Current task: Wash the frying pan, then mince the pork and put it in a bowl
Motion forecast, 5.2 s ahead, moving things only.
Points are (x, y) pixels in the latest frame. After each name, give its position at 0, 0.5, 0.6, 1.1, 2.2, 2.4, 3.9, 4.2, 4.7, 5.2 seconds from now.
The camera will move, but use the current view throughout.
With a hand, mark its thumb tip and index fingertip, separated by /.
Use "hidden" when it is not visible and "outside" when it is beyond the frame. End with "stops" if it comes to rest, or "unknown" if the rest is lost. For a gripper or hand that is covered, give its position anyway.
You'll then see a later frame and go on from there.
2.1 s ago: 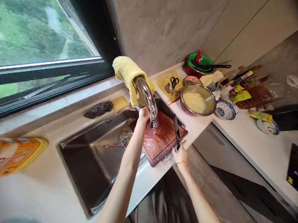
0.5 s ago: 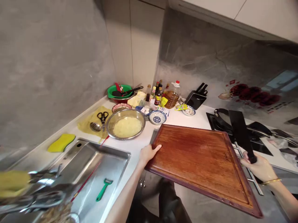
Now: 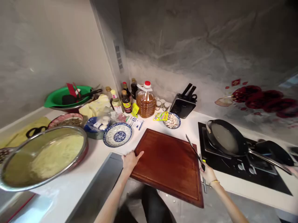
wooden cutting board: (168, 164) (164, 153) (162, 153) (168, 154) (168, 154) (168, 154) (168, 154) (168, 154) hidden hidden
black cleaver: (194, 151) (182, 143) (171, 144) (167, 142) (167, 142) (167, 142) (167, 142) (167, 142) hidden hidden
black frying pan: (227, 138) (227, 138) (227, 138) (227, 138) (218, 135) (219, 136) (140, 218) outside hidden hidden
left hand: (142, 152)/(134, 156) (161, 169)/(153, 150) (159, 174)/(153, 153) (160, 159)/(157, 147) (272, 160)/(268, 162) (277, 161)/(271, 163) outside unknown
right hand: (201, 167)/(198, 164) (192, 155)/(192, 152) (183, 154)/(183, 152) (199, 160)/(198, 154) (267, 163)/(270, 164) (268, 166)/(266, 166) outside unknown

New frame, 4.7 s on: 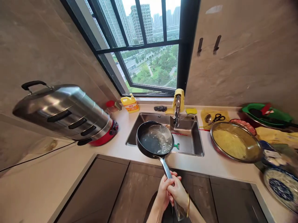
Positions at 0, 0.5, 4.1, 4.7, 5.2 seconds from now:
black frying pan: (155, 139) (151, 128) (168, 129) (168, 133) (169, 133)
yellow and green sponge: (191, 111) (191, 111) hidden (177, 143) (166, 153)
left hand: (173, 179)/(173, 174) (162, 157)/(162, 157) (152, 139)/(148, 139) (152, 141)/(148, 141) (153, 140)/(148, 143)
right hand: (164, 183)/(165, 181) (154, 160)/(157, 164) unknown

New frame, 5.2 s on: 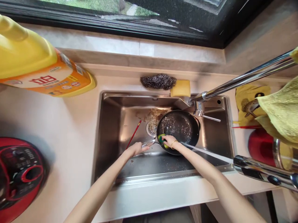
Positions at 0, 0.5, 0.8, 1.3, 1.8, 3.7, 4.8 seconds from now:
yellow and green sponge: (162, 140) (180, 116) (163, 139) (176, 116) (189, 130) (194, 125) (208, 135)
right hand: (164, 140)/(164, 138) (173, 119)/(175, 116) (166, 143)/(164, 140) (170, 121)/(172, 118) (186, 131)/(187, 128) (194, 129)/(192, 124) (211, 136)/(206, 134)

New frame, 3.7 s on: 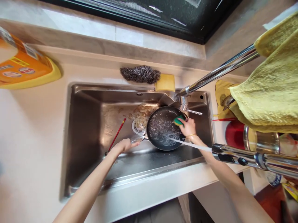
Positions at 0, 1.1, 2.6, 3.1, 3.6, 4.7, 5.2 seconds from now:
black frying pan: hidden (166, 131) (168, 130) (168, 128) (168, 129) (168, 144) (144, 155)
yellow and green sponge: (179, 120) (193, 129) hidden (150, 134) (172, 116) hidden hidden
right hand: (180, 124)/(177, 119) (195, 129)/(191, 128) unknown

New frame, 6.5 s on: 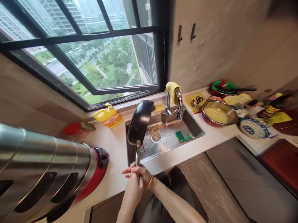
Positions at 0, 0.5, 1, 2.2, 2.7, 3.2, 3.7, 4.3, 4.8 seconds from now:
black frying pan: (140, 123) (145, 116) (187, 73) outside outside outside stops
clear zip bag: hidden hidden hidden hidden hidden hidden outside (281, 105) outside
piece of raw pork: hidden hidden hidden hidden hidden hidden outside (283, 108) outside
right hand: (133, 169)/(131, 170) (125, 179)/(122, 183) (183, 184)/(175, 172) unknown

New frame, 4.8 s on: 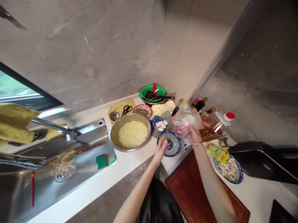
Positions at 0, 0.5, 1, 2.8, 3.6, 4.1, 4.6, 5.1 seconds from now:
clear zip bag: (187, 119) (218, 156) (210, 178) (184, 164) (175, 153) (165, 148) (181, 138) (178, 139)
piece of raw pork: (183, 129) (198, 156) (194, 170) hidden (183, 163) (195, 175) (206, 164) (194, 166)
left hand: (166, 141)/(167, 138) (187, 148)/(186, 145) unknown
right hand: (188, 125)/(185, 125) (216, 169)/(214, 166) (226, 185)/(222, 175) unknown

